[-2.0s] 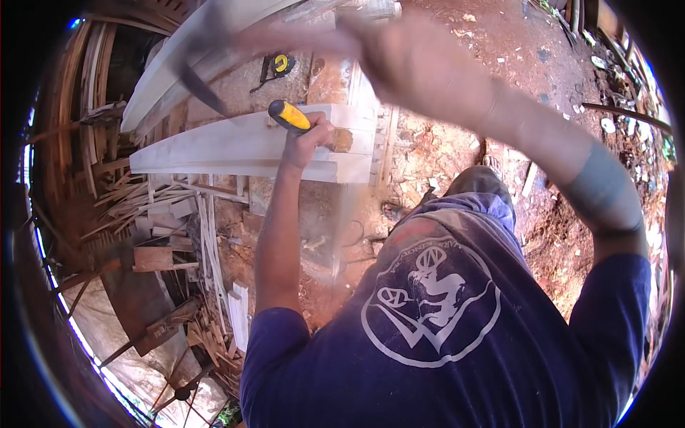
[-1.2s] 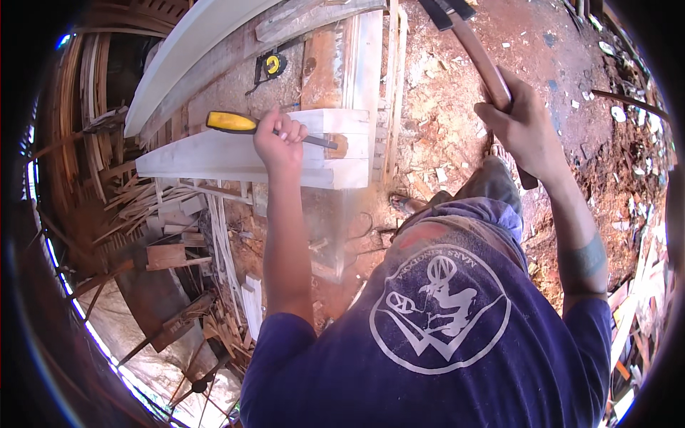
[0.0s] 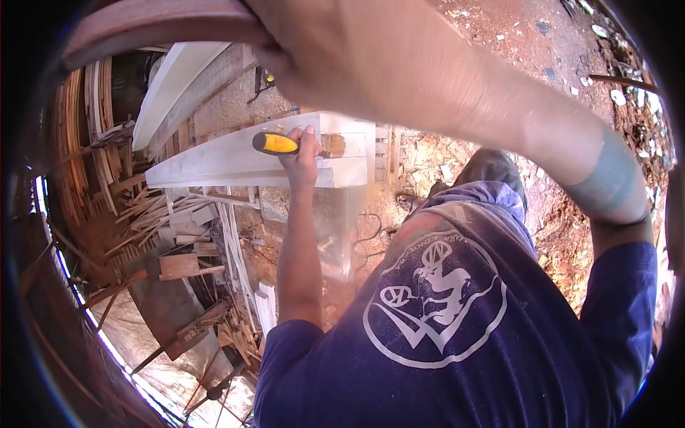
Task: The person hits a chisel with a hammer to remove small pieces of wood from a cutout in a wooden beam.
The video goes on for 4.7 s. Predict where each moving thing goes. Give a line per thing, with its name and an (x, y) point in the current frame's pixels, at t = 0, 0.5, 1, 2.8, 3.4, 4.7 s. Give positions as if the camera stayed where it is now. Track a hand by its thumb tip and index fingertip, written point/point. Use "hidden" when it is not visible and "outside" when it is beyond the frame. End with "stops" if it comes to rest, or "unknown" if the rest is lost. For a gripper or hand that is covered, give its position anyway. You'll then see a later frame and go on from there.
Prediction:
chisel with yellow and black handle: (287, 146) (293, 139) (291, 102) (293, 141) (278, 134) (292, 136)
claw hammer with wooden handle: (177, 21) (307, 125) (400, 65) (297, 141) (469, 108) (202, 143)
left hand: (309, 127)/(305, 148) (312, 122)/(309, 140) (315, 97)/(309, 113) (311, 120)/(306, 120) (296, 114)/(296, 136) (311, 118)/(308, 132)
right hand: (297, 42)/(284, 25) (362, 112)/(342, 95) (424, 105)/(430, 95) (355, 134)/(335, 115) (485, 149)/(488, 140) (341, 144)/(311, 119)

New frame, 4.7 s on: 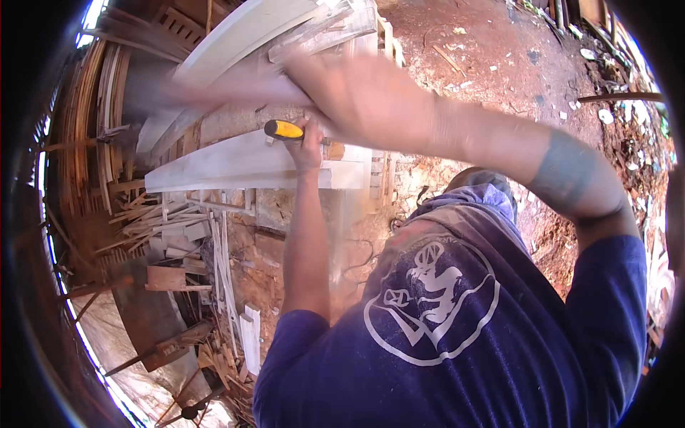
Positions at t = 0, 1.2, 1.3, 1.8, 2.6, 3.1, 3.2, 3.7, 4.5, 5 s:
chisel with yellow and black handle: (294, 133) (262, 182) (264, 180) (261, 184) (268, 117) (290, 114) (284, 119) (289, 122) (287, 99) (279, 120)
claw hammer with wooden handle: (230, 88) (392, 155) (390, 153) (383, 149) (419, 119) (390, 94) (337, 39) outside (405, 65) (375, 83)
left hand: (313, 118)/(309, 131) (271, 175)/(280, 195) (272, 174)/(282, 193) (267, 174)/(278, 192) (288, 106)/(286, 124) (307, 108)/(306, 121) (299, 111)/(300, 126) (300, 113)/(300, 123) (300, 97)/(304, 111) (297, 110)/(300, 127)
right hand: (340, 104)/(318, 83) (410, 181)/(415, 178) (409, 179)/(414, 176) (391, 167)/(394, 162) (427, 143)/(431, 142) (406, 112)/(416, 106) (369, 71)/(381, 62) (255, 36)/(270, 21) (415, 94)/(422, 99) (388, 113)/(399, 112)

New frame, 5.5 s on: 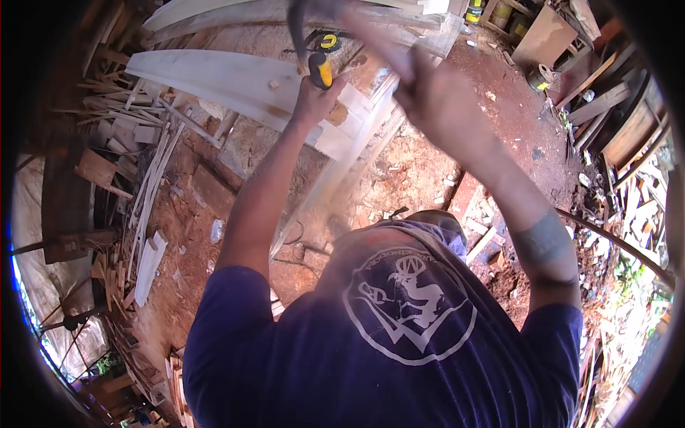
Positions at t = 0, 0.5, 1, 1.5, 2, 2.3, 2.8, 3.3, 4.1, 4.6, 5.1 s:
chisel with yellow and black handle: (323, 77) (336, 72) (290, 116) (317, 81) (313, 85) (320, 89) (297, 140) (311, 87) (307, 90) (304, 109) (370, 102)
claw hammer with wooden handle: (380, 45) (358, 103) (469, 84) (418, 84) (376, 30) (374, 89) (472, 115) (428, 99) (366, 41) (477, 156) (496, 205)
left hand: (343, 80)/(332, 94) (346, 83)/(338, 92) (324, 98)/(318, 114) (338, 81)/(328, 95) (336, 82)/(326, 97) (339, 86)/(329, 98) (331, 114)/(321, 127) (337, 89)/(322, 101) (329, 91)/(319, 103) (333, 102)/(323, 115) (381, 109)/(369, 116)
right hand: (408, 71)/(421, 67) (405, 120)/(403, 103) (452, 118)/(456, 112) (432, 117)/(440, 112) (412, 75)/(416, 63) (409, 99)/(410, 82) (466, 144)/(468, 134) (445, 132)/(445, 123) (413, 88)/(411, 64) (472, 187)/(473, 176) (474, 218)/(475, 219)

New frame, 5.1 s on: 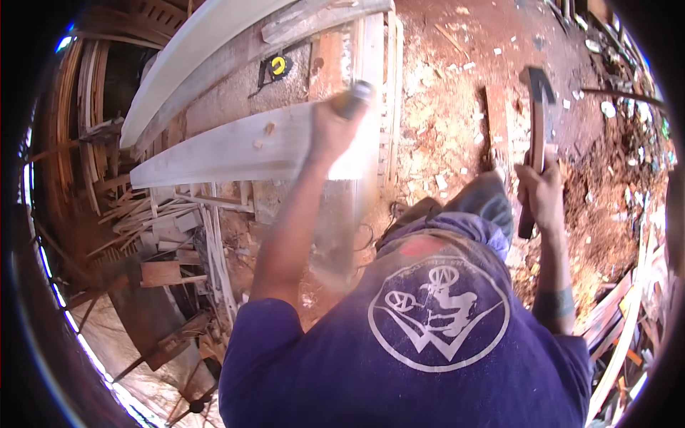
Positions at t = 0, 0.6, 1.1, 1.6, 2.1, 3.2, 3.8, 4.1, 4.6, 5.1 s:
chisel with yellow and black handle: (351, 104) (413, 125) (410, 117) (410, 115) (412, 110) (405, 123) (423, 126) (274, 136) (415, 139) (414, 128)
claw hammer with wooden handle: (537, 144) (529, 164) (603, 189) (542, 175) (489, 163) (563, 175) (427, 165) (503, 170) (514, 176) (544, 181)
left hand: (367, 105)/(359, 118) (407, 126)/(411, 118) (406, 115)/(404, 112) (407, 112)/(406, 108) (406, 112)/(406, 107) (400, 125)/(397, 119) (398, 132)/(395, 122) (304, 119)/(303, 133) (415, 137)/(410, 133) (413, 128)/(409, 120)
right hand: (520, 170)/(522, 169) (509, 185)/(512, 187) (582, 185)/(583, 184) (514, 182)/(516, 177) (504, 183)/(504, 175) (518, 181)/(518, 187) (441, 195)/(445, 189) (478, 191)/(483, 190) (489, 193)/(493, 198) (525, 192)/(526, 194)

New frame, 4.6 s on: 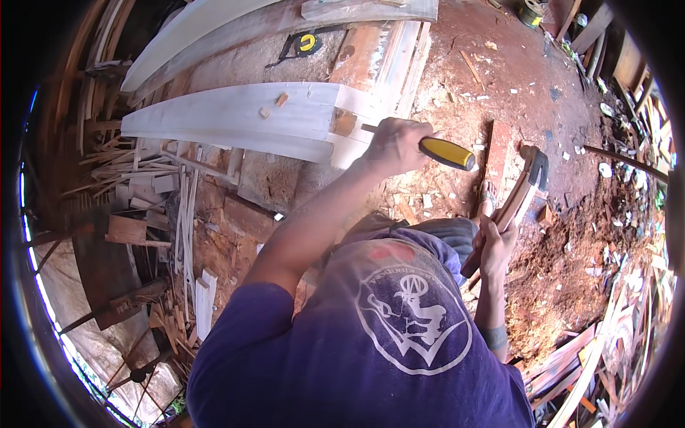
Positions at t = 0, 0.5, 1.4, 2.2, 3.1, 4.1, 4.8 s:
chisel with yellow and black handle: (430, 147) (430, 136) (421, 134) (401, 124) (426, 144) (419, 143) (258, 99)
claw hammer with wooden handle: (515, 203) (542, 214) (525, 185) (478, 186) (522, 213) (460, 195) (517, 205)
left hand: (430, 145)/(426, 139) (429, 136)/(427, 128) (416, 132)/(414, 129) (390, 120)/(387, 118) (423, 146)/(424, 138) (417, 148)/(417, 142) (293, 86)/(287, 101)
right hand: (487, 215)/(490, 221) (522, 221)/(522, 223) (496, 210)/(495, 209) (464, 207)/(468, 206) (498, 223)/(501, 229) (478, 223)/(480, 223) (494, 216)/(498, 218)

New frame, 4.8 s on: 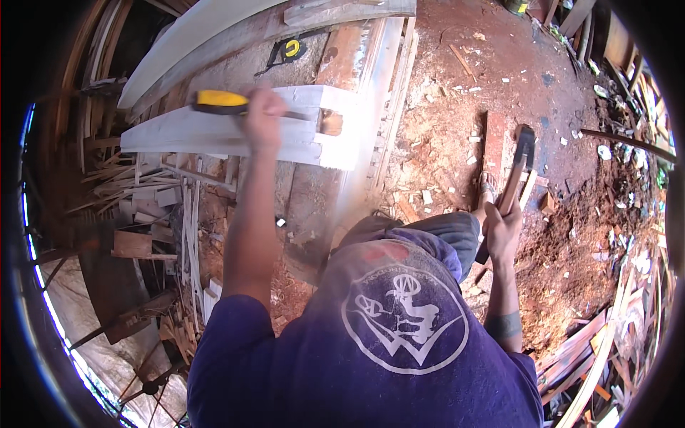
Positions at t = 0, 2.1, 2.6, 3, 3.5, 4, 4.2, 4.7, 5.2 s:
chisel with yellow and black handle: (244, 105) (406, 162) (400, 158) (401, 157) (396, 147) (404, 140) (409, 133) (405, 126) (403, 130)
claw hammer with wooden handle: (512, 190) (504, 192) (496, 190) (498, 190) (494, 191) (526, 192) (551, 227) (459, 181) (488, 175)
left hand: (276, 90)/(271, 104) (404, 161)/(410, 146) (404, 159)/(399, 147) (404, 160)/(398, 148) (399, 148)/(396, 139) (400, 144)/(398, 133) (401, 136)/(402, 127) (400, 127)/(399, 121) (397, 130)/(398, 122)
right hand: (489, 203)/(493, 206) (485, 209)/(487, 213) (478, 204)/(483, 207) (480, 204)/(484, 208) (478, 205)/(483, 209) (500, 201)/(504, 205) (502, 209)/(510, 199) (462, 199)/(464, 196) (472, 200)/(471, 199)

